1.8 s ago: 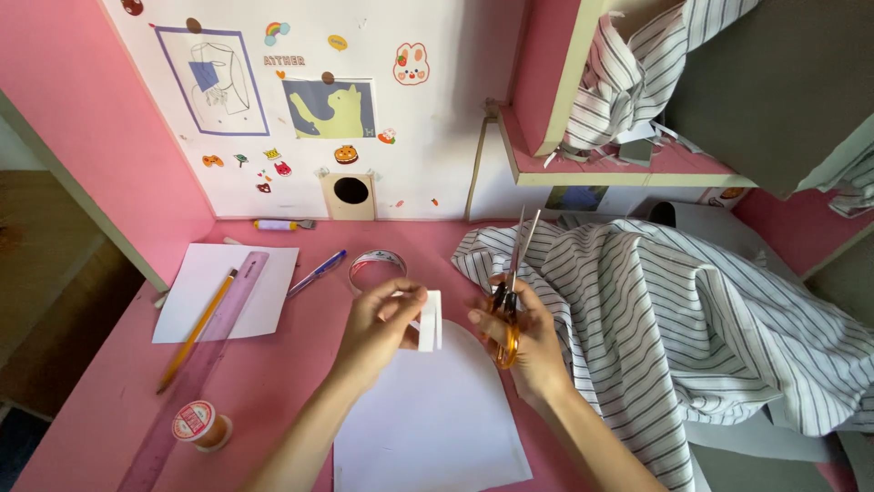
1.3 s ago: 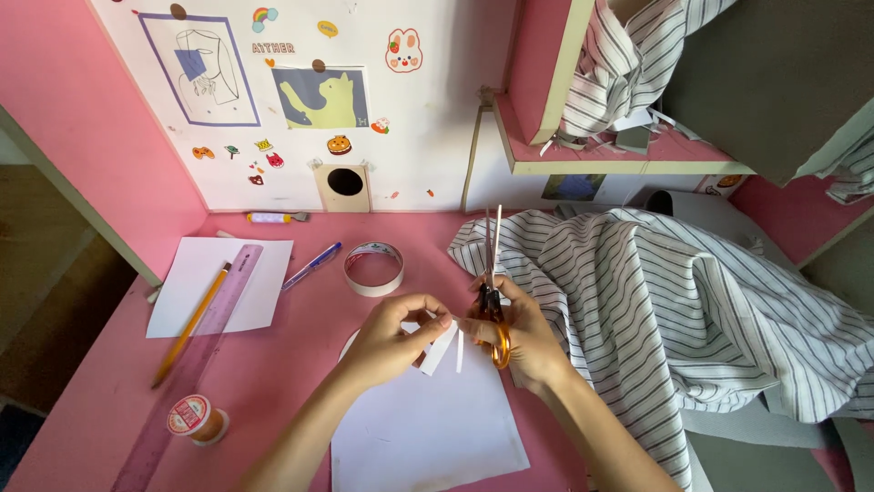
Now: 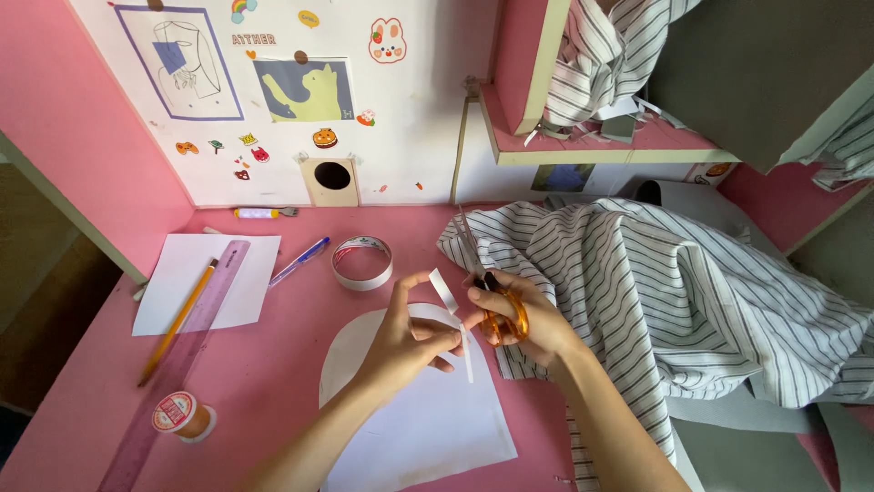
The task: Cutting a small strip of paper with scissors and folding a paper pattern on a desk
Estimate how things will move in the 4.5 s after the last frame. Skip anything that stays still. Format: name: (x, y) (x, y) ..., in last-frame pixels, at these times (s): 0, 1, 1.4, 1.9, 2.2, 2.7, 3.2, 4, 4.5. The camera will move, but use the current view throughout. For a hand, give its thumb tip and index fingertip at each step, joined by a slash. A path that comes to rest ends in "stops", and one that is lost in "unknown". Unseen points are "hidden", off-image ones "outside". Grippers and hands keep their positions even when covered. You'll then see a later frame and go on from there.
orange-handled scissors: (486, 284) (519, 266) (517, 266) (514, 266) (508, 268) (502, 273) (431, 333) stops
small white tape strip: (442, 290) (466, 314) (455, 314) (468, 306) (474, 289) (410, 267) (314, 238) (396, 271) (395, 270)
thin white tape sliver: (467, 355) (496, 369) (491, 365) (482, 353) (482, 353) hidden hidden hidden hidden
left hand: (457, 341)/(429, 278) (496, 371)/(462, 306) (488, 375)/(455, 304) (490, 389)/(468, 306) (493, 377)/(469, 292) (401, 272)/(395, 251) (305, 233)/(293, 220) (383, 263)/(348, 213) (381, 260)/(353, 230)
right hand: (468, 289)/(467, 286) (499, 259)/(509, 255) (496, 262)/(508, 256) (493, 267)/(505, 256) (490, 273)/(502, 259) (480, 280)/(493, 263) (409, 350)/(400, 317) (408, 365)/(407, 323) (405, 362)/(406, 329)

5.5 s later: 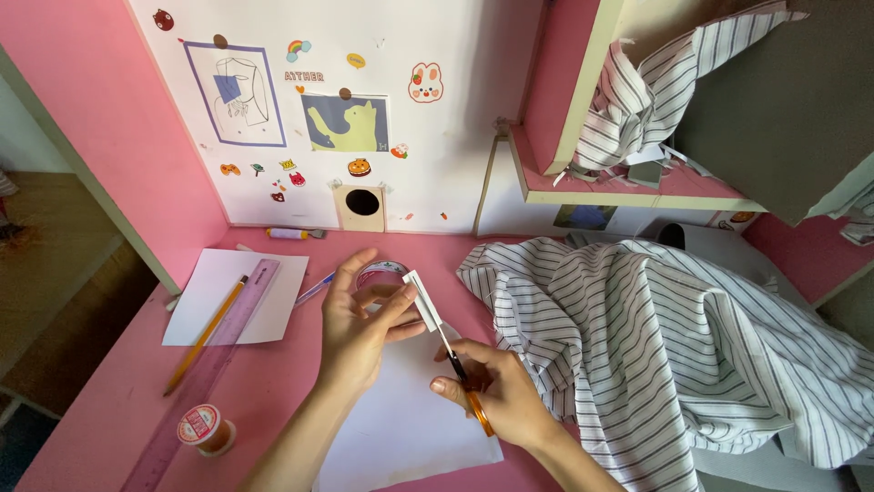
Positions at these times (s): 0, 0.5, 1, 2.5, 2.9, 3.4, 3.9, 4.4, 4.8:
orange-handled scissors: (457, 366) (458, 365) (473, 354) (462, 353) (467, 349) (454, 364) (437, 387) (435, 386) (497, 328)
arch-shaped white paper pattern: (402, 417) (402, 417) (402, 417) (402, 417) (402, 417) (402, 417) (402, 417) (399, 409) (427, 408)
small white tape strip: (422, 299) (422, 301) (401, 288) (445, 327) (395, 242) (422, 248) (437, 312) (363, 252) (401, 270)
thin white tape sliver: hidden hidden hidden hidden (453, 305) (402, 327) (410, 366) (367, 299) (412, 321)
left hand: (411, 292)/(381, 256) (406, 286)/(408, 285) (382, 272)/(382, 269) (434, 304)/(435, 308) (412, 295)/(383, 237) (431, 316)/(415, 250) (415, 363)/(433, 300) (363, 287)/(354, 240) (417, 312)/(392, 259)
right hand: (430, 384)/(436, 368) (431, 386)/(441, 367) (452, 370)/(451, 359) (433, 372)/(477, 381) (442, 366)/(465, 358) (448, 380)/(453, 351) (436, 404)/(421, 365) (430, 417)/(443, 369) (491, 336)/(503, 327)

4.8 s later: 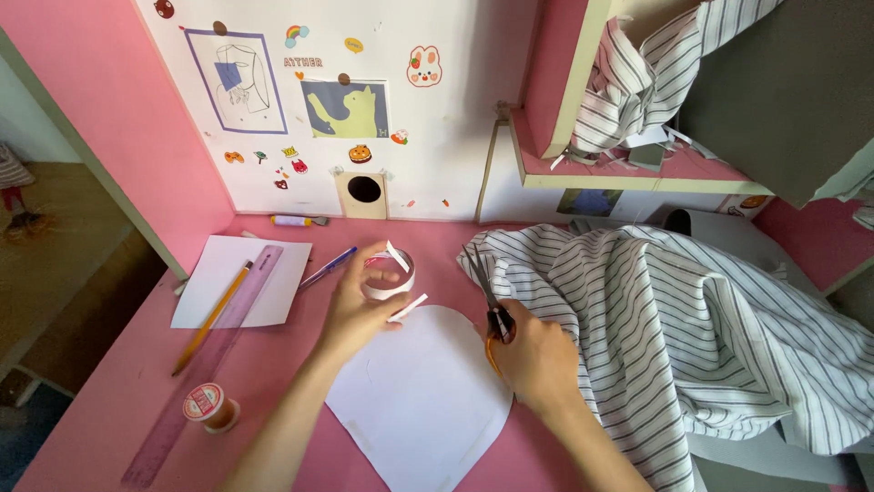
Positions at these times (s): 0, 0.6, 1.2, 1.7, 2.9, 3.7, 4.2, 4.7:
orange-handled scissors: (494, 314) (499, 314) (483, 322) (483, 326) (465, 339) (454, 349) stops
arch-shaped white paper pattern: (419, 391) (404, 402) stops
small white tape strip: (397, 257) (393, 250) (399, 235) (413, 232) (408, 280) (420, 286) stops
thin white tape sliver: (408, 307) (430, 325) hidden hidden hidden hidden hidden hidden
left hand: (413, 298)/(389, 246) (439, 317)/(388, 248) (442, 317)/(396, 238) (431, 344)/(411, 238) (394, 272)/(368, 231) (410, 276)/(376, 251) (406, 275)/(375, 249) (405, 274)/(372, 256)
right hand: (488, 322)/(500, 314) (494, 332)/(500, 312) (479, 348)/(482, 320) (483, 351)/(483, 321) (445, 358)/(443, 329) (428, 381)/(437, 349) (427, 372)/(434, 349) (427, 372)/(438, 353)

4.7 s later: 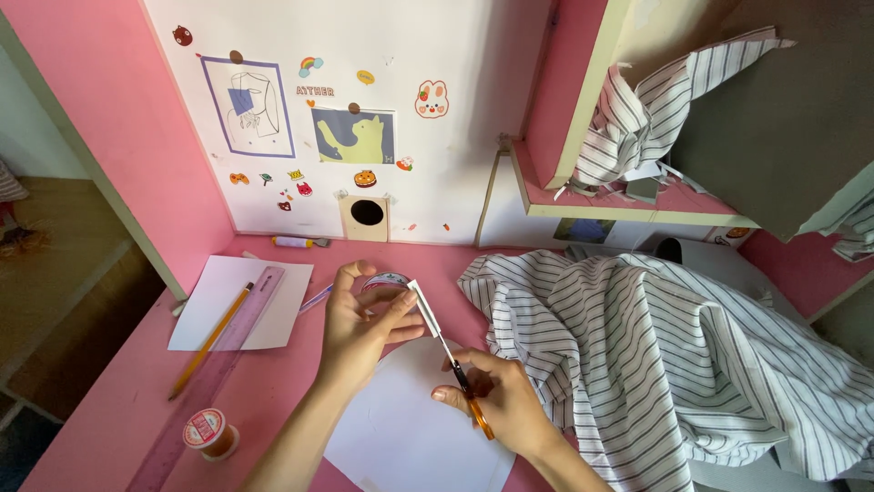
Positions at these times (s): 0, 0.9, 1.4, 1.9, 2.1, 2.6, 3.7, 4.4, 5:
orange-handled scissors: (459, 373) (455, 365) (451, 373) (464, 367) (460, 371) (462, 372) (466, 366) (471, 353) (469, 358)
small white tape strip: (425, 309) (425, 310) (412, 303) (411, 302) (417, 308) (419, 310) (452, 342) (520, 226) (531, 192)
left hand: (413, 297)/(380, 279) (410, 293)/(417, 289) (398, 285)/(399, 284) (399, 289)/(399, 281) (406, 294)/(388, 247) (410, 294)/(387, 273) (444, 318)/(422, 298) (531, 233)/(504, 191) (548, 212)/(519, 151)
right hand: (433, 396)/(443, 377) (430, 403)/(453, 347) (427, 412)/(442, 368) (450, 396)/(439, 369) (445, 397)/(437, 374) (443, 397)/(437, 373) (436, 382)/(477, 386) (446, 363)/(476, 357) (444, 370)/(473, 361)

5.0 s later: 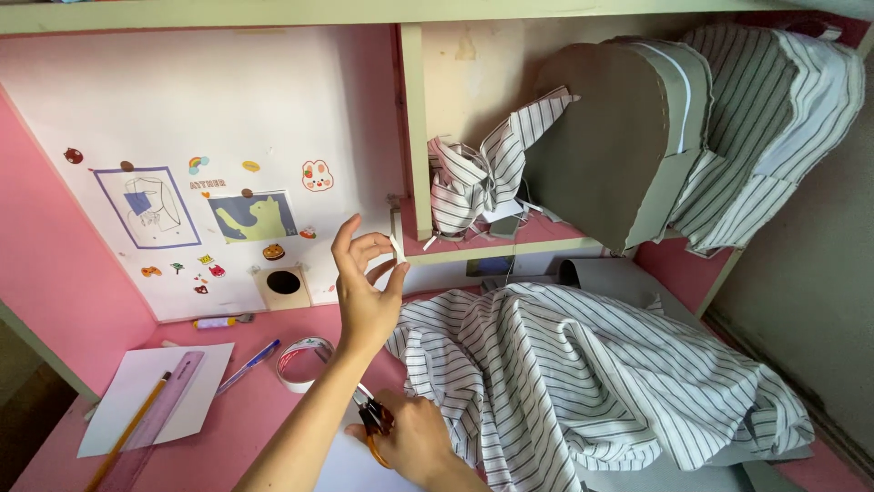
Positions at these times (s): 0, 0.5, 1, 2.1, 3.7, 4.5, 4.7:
orange-handled scissors: (370, 413) (374, 412) (356, 421) (387, 389) (348, 467) stops
arch-shaped white paper pattern: (358, 467) (358, 467) (358, 467) (358, 467) (358, 467) (335, 483) (326, 429)
left hand: (404, 266)/(359, 221) (368, 285)/(344, 238) (342, 388)/(339, 403) outside/(325, 484) outside (320, 420)/(310, 398) (283, 395)/(264, 369)
right hand: (348, 430)/(380, 414) (361, 422)/(387, 413) (377, 417)/(373, 385) (410, 383)/(416, 355) (400, 418)/(385, 412) (387, 410)/(398, 368) (381, 432)/(377, 408)

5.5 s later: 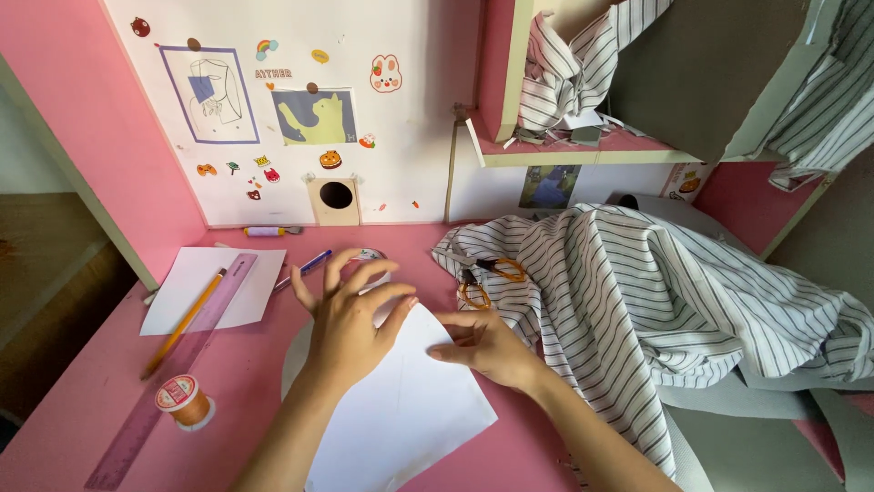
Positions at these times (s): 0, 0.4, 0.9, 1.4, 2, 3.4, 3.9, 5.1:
arch-shaped white paper pattern: (393, 399) (401, 411) (401, 418) (409, 431) (404, 430) (399, 350) (424, 361) (392, 334)
left hand: (411, 303)/(412, 298) (407, 309)/(407, 308) (408, 319)/(410, 317) (398, 331)/(394, 352) (391, 316)/(391, 321) (634, 9)/outside (427, 292)/(424, 282) (456, 310)/(459, 298)
right hand: (422, 361)/(412, 319) (425, 366)/(408, 330) (428, 368)/(412, 334) (432, 370)/(418, 338) (433, 373)/(419, 339) (443, 356)/(434, 342) (460, 303)/(447, 307) (465, 318)/(461, 304)

